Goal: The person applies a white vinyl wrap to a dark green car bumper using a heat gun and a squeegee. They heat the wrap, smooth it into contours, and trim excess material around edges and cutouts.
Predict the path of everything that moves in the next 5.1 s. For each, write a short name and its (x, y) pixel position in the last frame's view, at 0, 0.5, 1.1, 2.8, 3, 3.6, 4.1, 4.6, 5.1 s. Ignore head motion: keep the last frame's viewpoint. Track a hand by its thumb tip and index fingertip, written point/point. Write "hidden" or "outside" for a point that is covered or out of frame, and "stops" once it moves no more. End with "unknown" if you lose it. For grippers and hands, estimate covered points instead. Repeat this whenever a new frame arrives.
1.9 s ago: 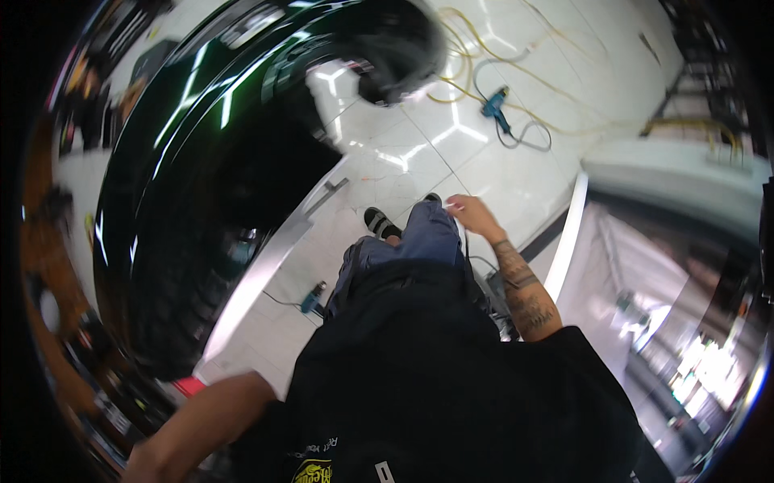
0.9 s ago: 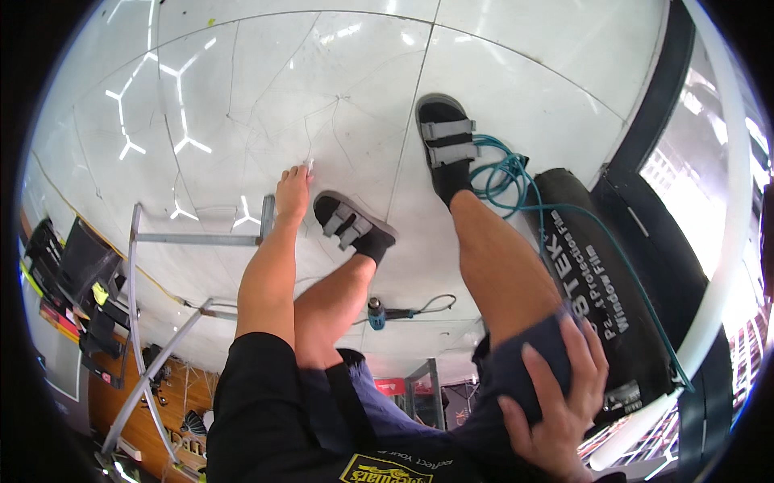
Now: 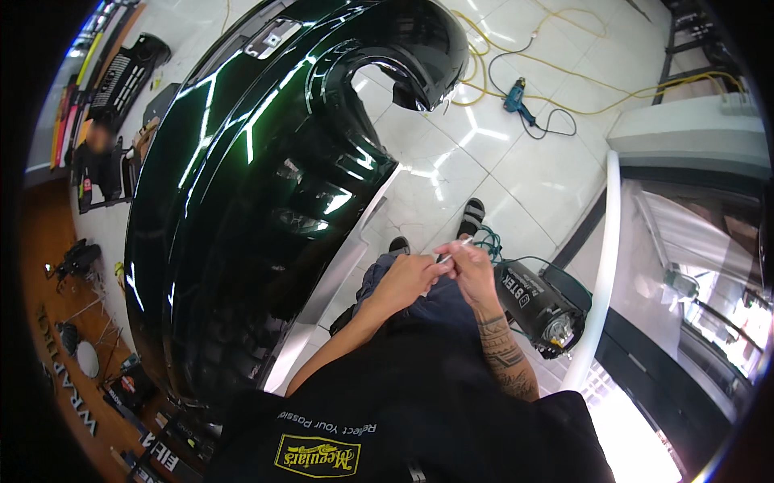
small clear syringe: (452, 251) (483, 199) (393, 180) (336, 184) (337, 180) (340, 176) (339, 176) (337, 175) (359, 173)
orange needle cap: hidden hidden (284, 96) (302, 80) stops
left hand: (442, 267)/(432, 280) (335, 296)/(335, 311) (293, 170)/(281, 105) (288, 166)/(304, 88) (289, 161)/(305, 85) (293, 157)/(309, 78) stops
right hand: (452, 244)/(437, 252) (490, 192)/(472, 196) (387, 183)/(382, 176) (331, 191)/(335, 186) (332, 188)/(337, 183) (338, 184)/(339, 179) (338, 185)/(338, 179) (336, 184)/(336, 178) (355, 183)/(355, 177)

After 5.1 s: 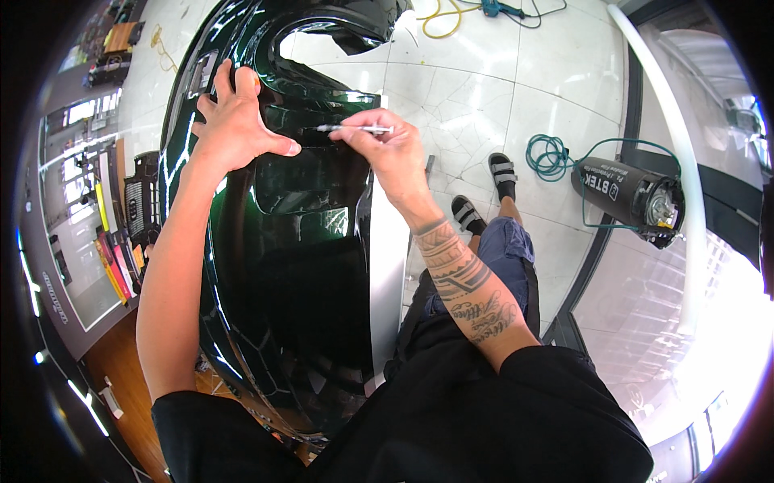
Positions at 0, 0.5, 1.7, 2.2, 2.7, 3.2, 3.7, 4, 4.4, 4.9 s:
small clear syringe: (354, 128) (425, 125) (430, 140) (425, 145) (408, 153) (399, 155) stops
left hand: (283, 148)/(250, 82) (278, 152)/(249, 99) (316, 144)/(307, 79) (344, 155)/(346, 88) stops
right hand: (344, 135)/(342, 130) (418, 125)/(418, 123) (425, 140)/(426, 139) (414, 144)/(415, 144) (404, 152)/(406, 154) (394, 150)/(398, 152) (388, 153)/(392, 154) stops

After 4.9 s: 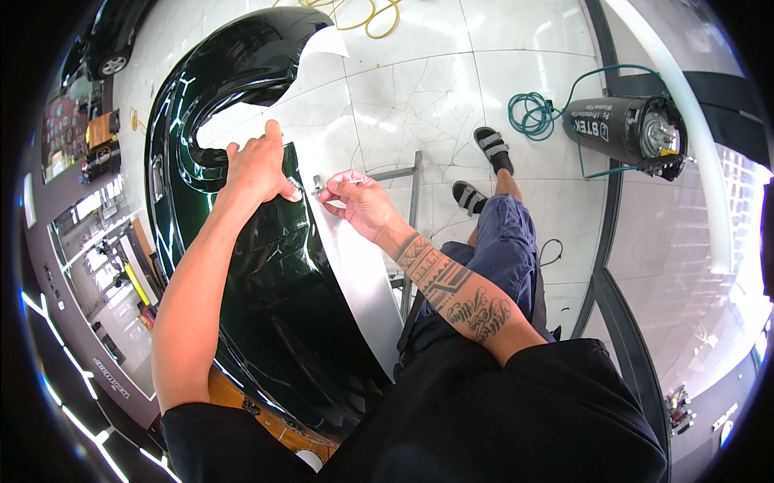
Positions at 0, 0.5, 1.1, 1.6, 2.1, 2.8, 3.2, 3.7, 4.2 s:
small clear syringe: (339, 186) (338, 186) (338, 186) (337, 186) (338, 185) (338, 184) (360, 175) (487, 153) (402, 309)
left hand: (292, 198)/(273, 144) (292, 200)/(273, 144) (291, 198)/(274, 144) (292, 199)/(271, 144) (293, 199)/(272, 144) (293, 199)/(273, 144) (291, 199)/(273, 144) (230, 254)/(252, 265) (364, 346)/(365, 315)

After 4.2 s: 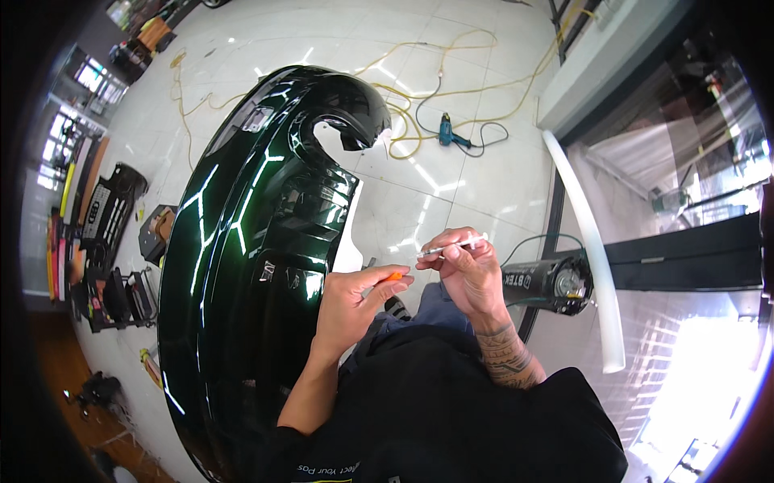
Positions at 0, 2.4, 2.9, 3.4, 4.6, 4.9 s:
right hand: (451, 248)/(443, 243) (353, 218)/(347, 221) (364, 221)/(357, 220) stops

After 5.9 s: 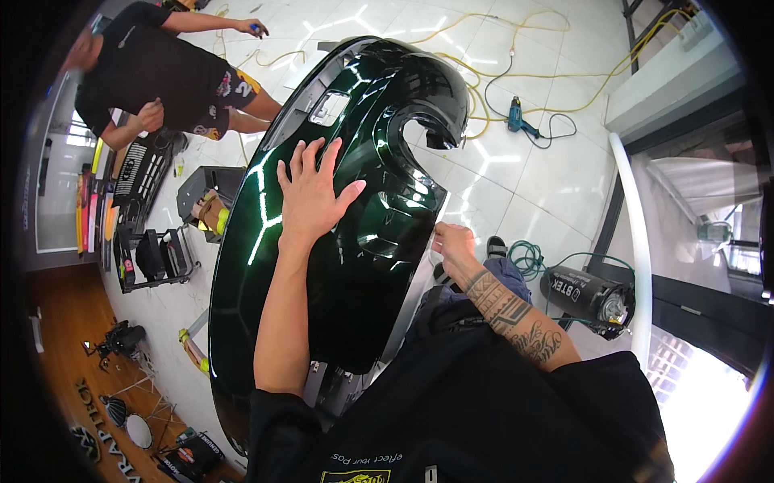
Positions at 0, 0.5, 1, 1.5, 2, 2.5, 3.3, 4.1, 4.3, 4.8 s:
left hand: (359, 183)/(335, 142) (360, 183)/(335, 142) (450, 265)/(437, 232) (328, 479)/(261, 464) (412, 369)/(403, 357) (346, 337)/(340, 321) (323, 327)/(320, 311) (324, 331)/(323, 315) (327, 323)/(326, 309) (322, 322)/(323, 310)

